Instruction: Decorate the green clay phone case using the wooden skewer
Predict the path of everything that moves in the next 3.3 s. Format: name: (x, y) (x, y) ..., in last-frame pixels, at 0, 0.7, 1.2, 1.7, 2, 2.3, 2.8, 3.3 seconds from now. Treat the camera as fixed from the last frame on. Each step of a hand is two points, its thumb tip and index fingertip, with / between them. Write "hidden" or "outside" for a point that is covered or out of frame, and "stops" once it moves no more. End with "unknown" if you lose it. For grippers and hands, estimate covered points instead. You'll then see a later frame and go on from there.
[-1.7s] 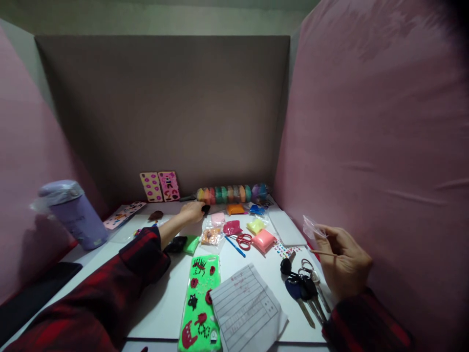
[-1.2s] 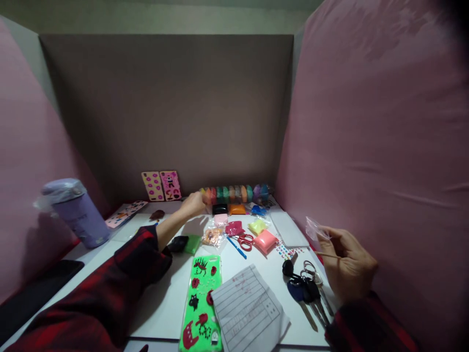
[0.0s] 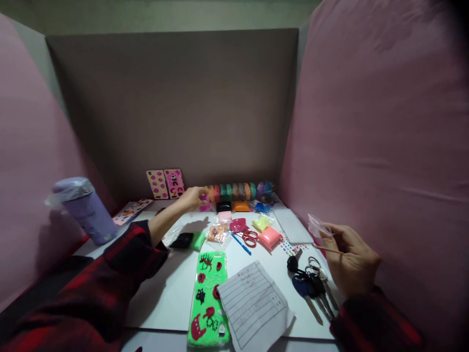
magenta clay packet: (204, 202) (252, 214) stops
empty clear plastic bag: (218, 232) (218, 232) (218, 232) (219, 231) (217, 228) (222, 220) (233, 210) hidden
left hand: (209, 201)/(207, 198) (230, 211)/(234, 209) (230, 222)/(234, 226) (222, 237)/(219, 239) (216, 228)/(215, 231) (208, 224)/(216, 224) (240, 204)/(242, 203) (233, 206)/(239, 198)

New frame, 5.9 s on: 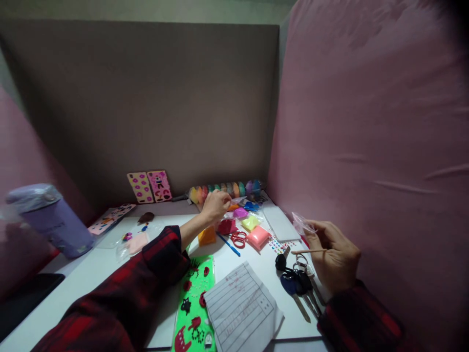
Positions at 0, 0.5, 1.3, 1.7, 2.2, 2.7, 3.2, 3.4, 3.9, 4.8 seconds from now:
wooden skewer: (309, 251) (358, 215) (320, 221) (282, 252) (230, 270) (260, 230) (247, 241) (247, 249) (249, 242) (264, 216)
crumpled clear plastic wrapper: (302, 224) (289, 235) (265, 264) (249, 283) (234, 280) (260, 245) (247, 268) (246, 280) (245, 282) (255, 255)
small clear bag with brown clay bit: (237, 201) (257, 233) (260, 272) (259, 262) (257, 250) (256, 241) (241, 271) (236, 282) (237, 286) (249, 256)
clear plastic film scrap: hidden (157, 235) (157, 235) (157, 235) (157, 235) (160, 235) (191, 225) (223, 261) (235, 282) hidden
left hand: (229, 201)/(232, 204) (253, 226)/(248, 229) (267, 270)/(258, 273) (238, 288)/(242, 292) (224, 283)/(230, 280) (158, 238)/(159, 241) (183, 225)/(187, 228) (223, 259)/(224, 263) (235, 283)/(233, 283) (143, 269)/(160, 267)
right hand: (306, 228)/(303, 225) (292, 233)/(287, 234) (267, 264)/(269, 266) (256, 280)/(259, 284) (242, 283)/(248, 296) (270, 250)/(268, 251) (256, 265)/(257, 275) (251, 274)/(251, 285) (252, 275)/(257, 284) (263, 253)/(264, 263)

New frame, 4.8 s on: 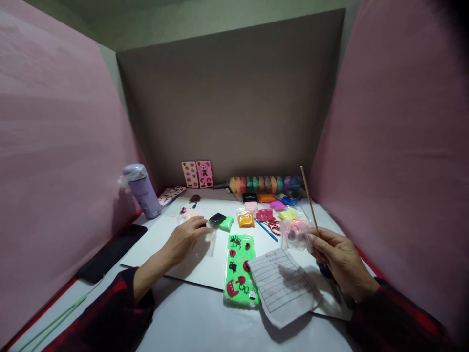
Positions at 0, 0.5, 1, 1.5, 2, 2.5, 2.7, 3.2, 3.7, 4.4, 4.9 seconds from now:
wooden skewer: (310, 202) (310, 200) (311, 200) (312, 199) (316, 197) (340, 193) (348, 193) (347, 194) (345, 194) (343, 197) (343, 198)
crumpled clear plastic wrapper: (298, 235) (297, 232) (297, 231) (298, 232) (300, 230) (315, 218) (321, 216) stops
brown clay packet: (199, 231) hidden hidden hidden hidden hidden hidden (266, 208) stops
black clay packet: (217, 220) (217, 220) (217, 220) (217, 220) (228, 210) (237, 201) (262, 200) (277, 209) stops
small clear bag with brown clay bit: (291, 235) (292, 234) (293, 232) (293, 234) (296, 229) (308, 218) (313, 215) (313, 215) hidden hidden hidden
left hand: (200, 230)/(211, 232) (212, 236)/(218, 237) (218, 241)/(215, 248) (213, 236)/(214, 242) unknown
right hand: (306, 234)/(306, 244) (306, 232)/(308, 243) (308, 232)/(310, 243) (308, 231)/(308, 241) (310, 230)/(309, 237) (322, 221)/(321, 228) (326, 219)/(325, 224) (327, 219)/(326, 226) (325, 219)/(325, 226) (325, 220)/(328, 229) (326, 220)/(329, 230)

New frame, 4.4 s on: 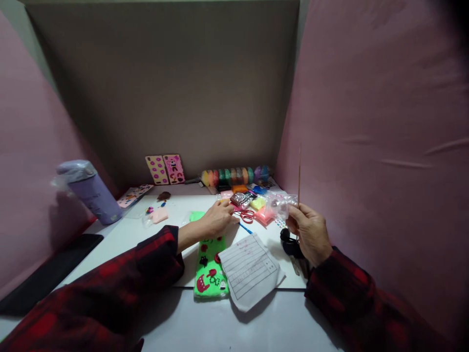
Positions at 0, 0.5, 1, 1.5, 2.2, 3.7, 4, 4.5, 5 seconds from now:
wooden skewer: (299, 184) (299, 185) (260, 205) (257, 207) (260, 221) (234, 239) (244, 220) (228, 233) (221, 246)
crumpled clear plastic wrapper: (281, 203) (280, 203) (260, 232) (252, 244) hidden (240, 246) stops
printed paper slip: (250, 271) (253, 275) (224, 230) (214, 238) (241, 267) (229, 287) (238, 284) (235, 282) (233, 278)
left hand: (232, 220)/(237, 223) (247, 251)/(249, 244) (216, 215)/(212, 221) (201, 227)/(203, 226) (222, 252)/(227, 247) (229, 272)/(235, 264) (233, 284)/(246, 276) (231, 271)/(230, 281) (236, 281)/(231, 291)
right hand: (286, 206)/(288, 213) (286, 206)/(289, 215) (261, 226)/(265, 231) (259, 231)/(260, 230) (253, 252)/(246, 243) (240, 271)/(252, 273) (242, 262)/(247, 269) (240, 268)/(252, 271) (243, 270)/(245, 274)

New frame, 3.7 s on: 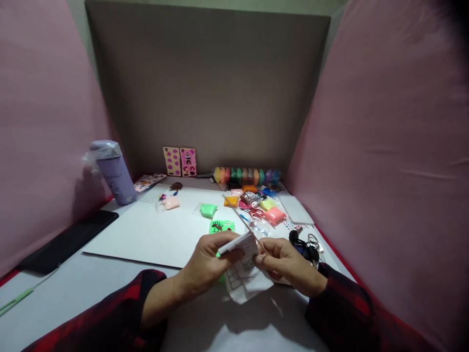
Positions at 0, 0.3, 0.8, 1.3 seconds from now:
wooden skewer: (248, 228) (260, 211) (242, 222) (235, 233)
left hand: (244, 255)/(249, 249) (245, 269)/(259, 262) (244, 255)/(242, 265) (248, 265)/(243, 275)

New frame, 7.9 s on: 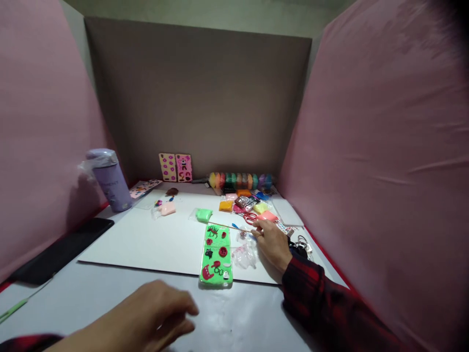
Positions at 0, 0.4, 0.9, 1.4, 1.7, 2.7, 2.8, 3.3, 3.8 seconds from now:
wooden skewer: (233, 228) (242, 222) (235, 281) (238, 290) (240, 299) (235, 299) (234, 300) (233, 300) (240, 303)
small clear bag with brown clay bit: (243, 235) (245, 226) (235, 241) (236, 252) (236, 255) (237, 255) (237, 255) (238, 253) (238, 239)
right hand: (257, 230)/(254, 228) (258, 222)/(257, 228) (247, 240)/(245, 236) (244, 245)/(242, 248) (245, 247)/(241, 248) (245, 246)/(240, 248) (245, 246)/(240, 247) (245, 245)/(241, 247) (244, 252)/(239, 249)

